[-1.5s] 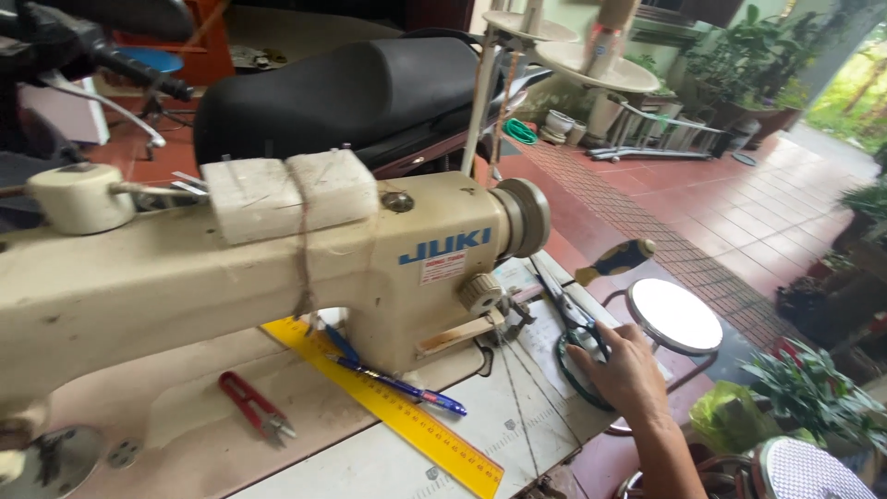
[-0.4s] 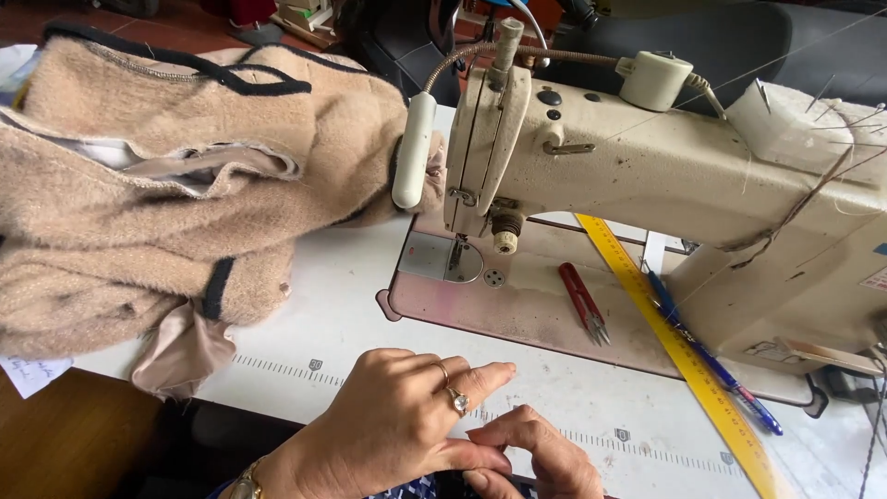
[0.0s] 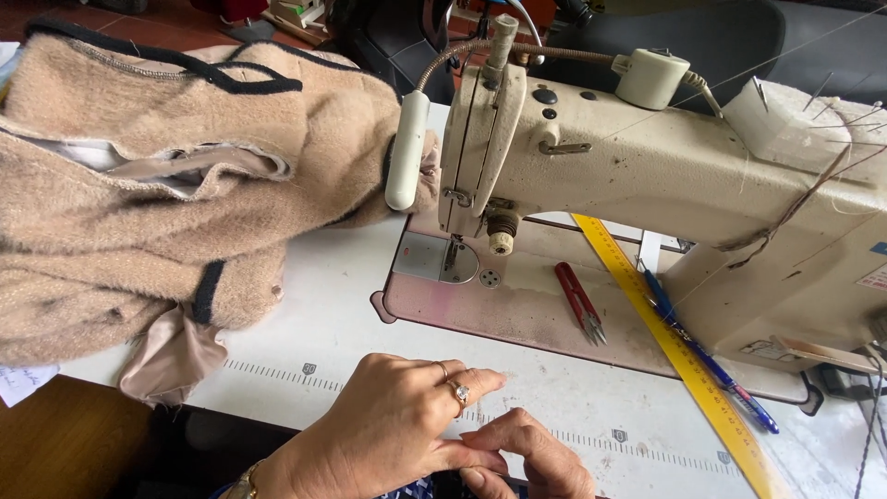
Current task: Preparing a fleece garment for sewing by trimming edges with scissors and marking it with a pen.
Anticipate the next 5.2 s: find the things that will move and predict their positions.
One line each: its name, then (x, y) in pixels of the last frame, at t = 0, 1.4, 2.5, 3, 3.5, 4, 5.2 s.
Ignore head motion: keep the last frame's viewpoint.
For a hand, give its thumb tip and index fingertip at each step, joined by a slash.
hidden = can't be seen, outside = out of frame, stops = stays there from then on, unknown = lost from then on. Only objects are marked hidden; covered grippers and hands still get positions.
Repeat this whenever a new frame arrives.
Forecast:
left hand: (507, 470)/(499, 379) (505, 407)/(508, 368) (523, 418)/(487, 393) (479, 405)/(466, 403) unknown
right hand: (466, 467)/(466, 444) (493, 433)/(476, 432) (460, 451)/(479, 425) (474, 439)/(471, 430) (385, 361)/(379, 348) (359, 364)/(350, 350) (357, 414)/(353, 354)

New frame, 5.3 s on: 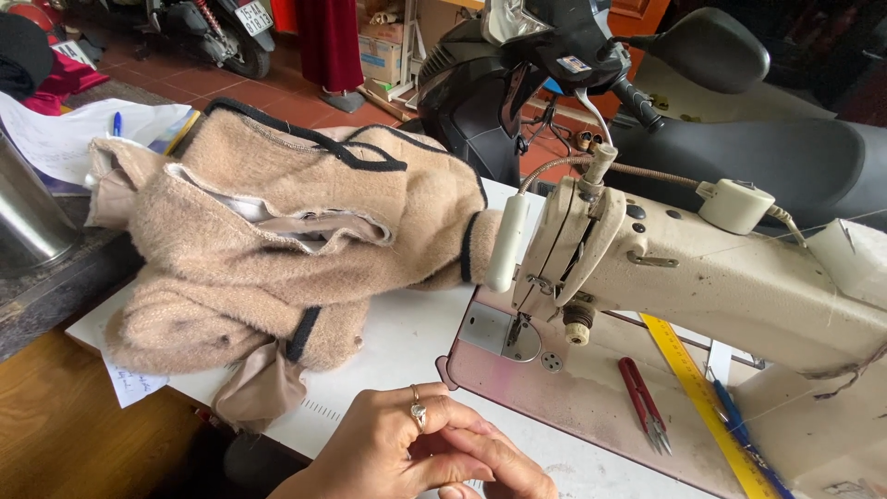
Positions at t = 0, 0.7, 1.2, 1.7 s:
left hand: (488, 468)/(487, 433) (468, 435)/(491, 433) stops

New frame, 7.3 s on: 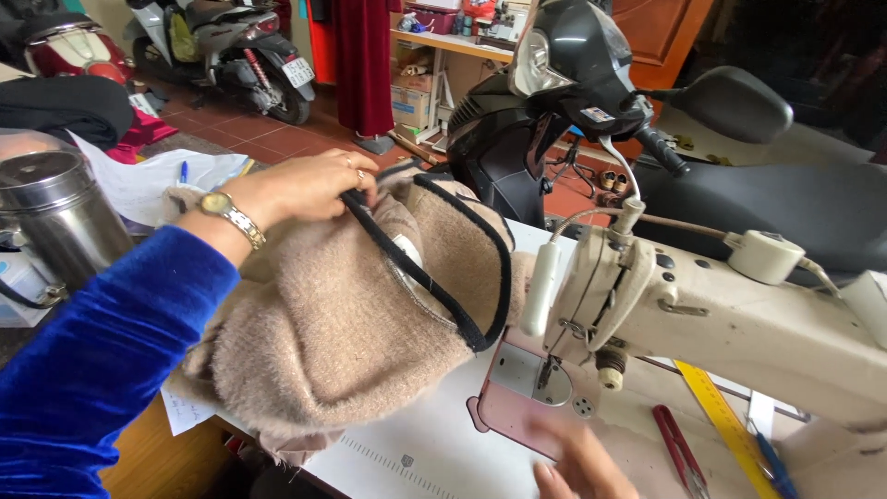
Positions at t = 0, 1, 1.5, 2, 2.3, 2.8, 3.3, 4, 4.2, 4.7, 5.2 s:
beige fleece garment with black trim: (353, 312) (319, 358) (394, 422) (405, 462) (405, 472) outside outside outside (460, 482) (447, 458) (437, 443)
left hand: (342, 203)/(369, 212) (166, 153)/(211, 143) (429, 333)/(435, 338) (372, 312)/(359, 327) (337, 333)/(336, 327) (474, 445)/(449, 394) (491, 402)/(507, 380) (518, 454)/(514, 403) (517, 417)/(516, 376) (536, 410)/(524, 400) (548, 444)/(544, 373)
right hand: (538, 457)/(520, 433) outside outside outside outside (670, 486)/outside outside (676, 463)/(671, 434) (692, 456)/(695, 479) (574, 455)/(564, 425) (559, 442)/(558, 439)

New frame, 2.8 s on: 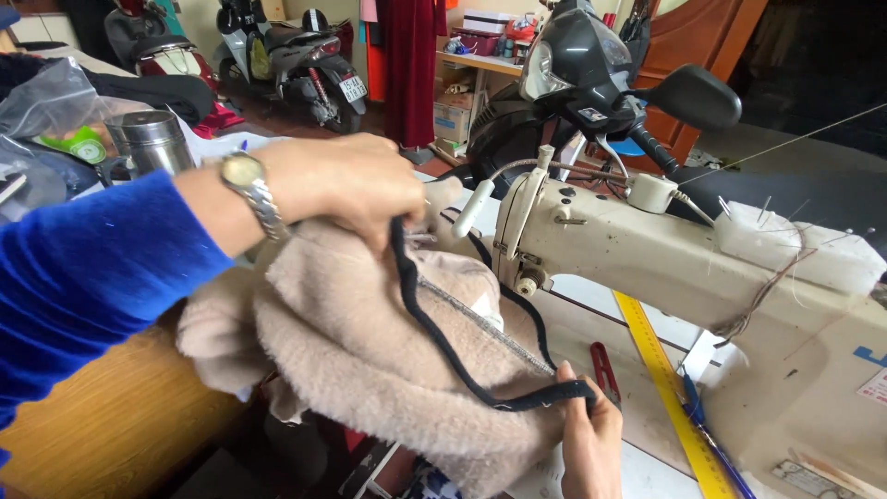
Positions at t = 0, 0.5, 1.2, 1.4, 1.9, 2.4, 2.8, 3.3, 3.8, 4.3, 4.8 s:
beige fleece garment with black trim: (388, 340) (388, 341) (379, 318) (382, 304) (378, 293) (373, 283) (369, 273) (385, 254) (380, 269) (377, 272) (368, 266)
left hand: (390, 275)/(374, 235) (408, 255)/(424, 246) (411, 271)/(427, 262) (417, 255)/(435, 252) (433, 256)/(437, 264) (441, 282)/(451, 246) (345, 273)/(358, 260) (373, 216)/(404, 200) (394, 222)/(409, 216) (383, 211)/(376, 232) (361, 239)/(387, 221)
right hand: (562, 366)/(548, 400) (560, 404)/(553, 370) (542, 318)/(542, 299) (553, 314)/(549, 324) (470, 308)/(473, 298) (461, 299)/(462, 299) (472, 298)/(475, 290) (452, 276)/(453, 287) (447, 298)/(453, 307) (430, 283)/(430, 300) (429, 277)/(425, 284)

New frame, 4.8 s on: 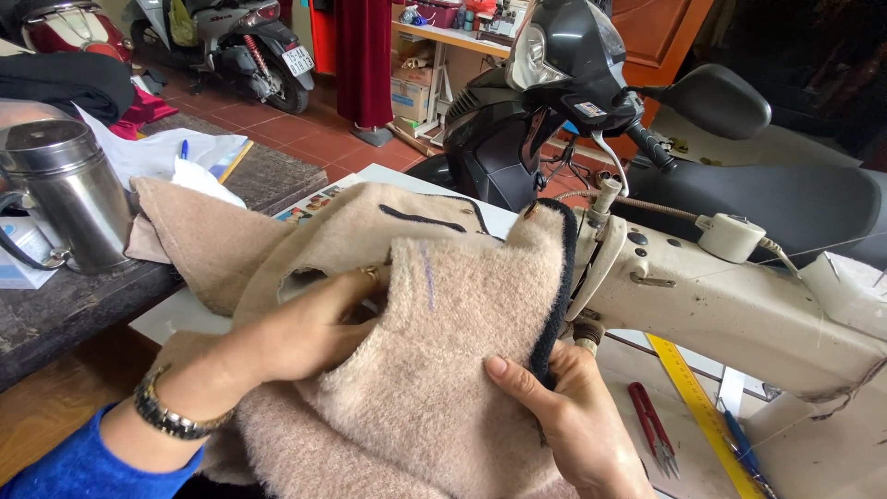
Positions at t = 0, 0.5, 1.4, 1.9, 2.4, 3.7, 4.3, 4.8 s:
beige fleece garment with black trim: (409, 353) (406, 357) (404, 365) (402, 365) (400, 374) (400, 384) (408, 369) (418, 372)
left hand: (403, 325)/(428, 289) (428, 383)/(446, 259) (371, 320)/(381, 344) (377, 353)/(372, 352) (397, 354)/(319, 385) (443, 348)/(350, 352) (432, 335)/(441, 305) (434, 341)/(456, 290)
right hand: (490, 362)/(479, 365) (495, 359)/(479, 354) (493, 363)/(480, 360) (495, 368)/(486, 374) (491, 368)/(485, 372) (501, 366)/(486, 365) (485, 338)/(472, 324) (536, 310)/(520, 331)

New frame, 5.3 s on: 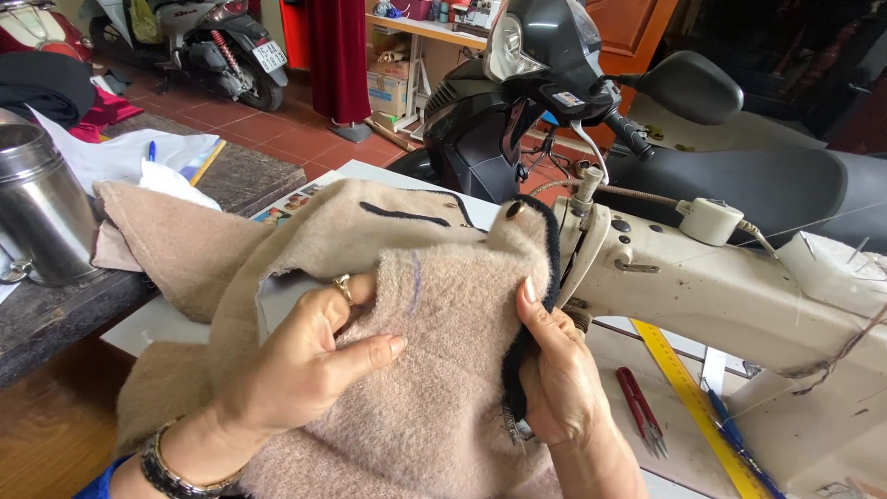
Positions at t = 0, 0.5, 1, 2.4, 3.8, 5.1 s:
beige fleece garment with black trim: (402, 371) (381, 357) (353, 349) (332, 350) (343, 357) (373, 352)
left hand: (406, 340)/(428, 301) (375, 335)/(383, 286) (336, 329)/(338, 270) (320, 324)/(319, 318) (327, 335)/(302, 302) (312, 306)/(307, 302)
right hand: (524, 288)/(498, 292) (463, 269)/(448, 268) (403, 222)/(388, 239) (436, 256)/(455, 238) (405, 333)/(422, 282) (473, 339)/(508, 377)

